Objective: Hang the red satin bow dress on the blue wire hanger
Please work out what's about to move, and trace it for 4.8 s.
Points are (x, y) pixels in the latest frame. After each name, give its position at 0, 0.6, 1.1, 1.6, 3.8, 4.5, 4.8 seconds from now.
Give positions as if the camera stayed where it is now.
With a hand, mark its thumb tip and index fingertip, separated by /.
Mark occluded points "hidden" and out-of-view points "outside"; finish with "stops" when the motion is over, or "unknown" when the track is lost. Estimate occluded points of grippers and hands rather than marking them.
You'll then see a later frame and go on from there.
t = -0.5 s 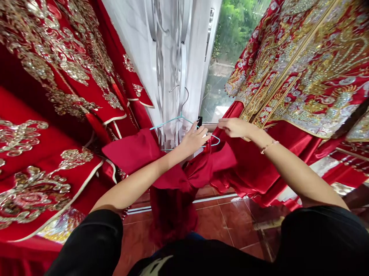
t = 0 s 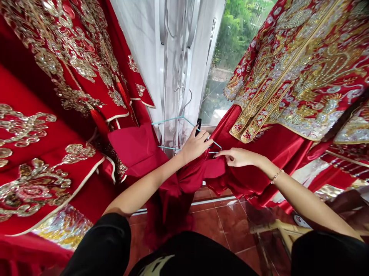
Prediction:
red satin bow dress: (179, 182) (181, 184) (183, 184) (178, 189) stops
left hand: (210, 144)/(210, 143) (207, 146)/(210, 146) (196, 155)/(201, 146) unknown

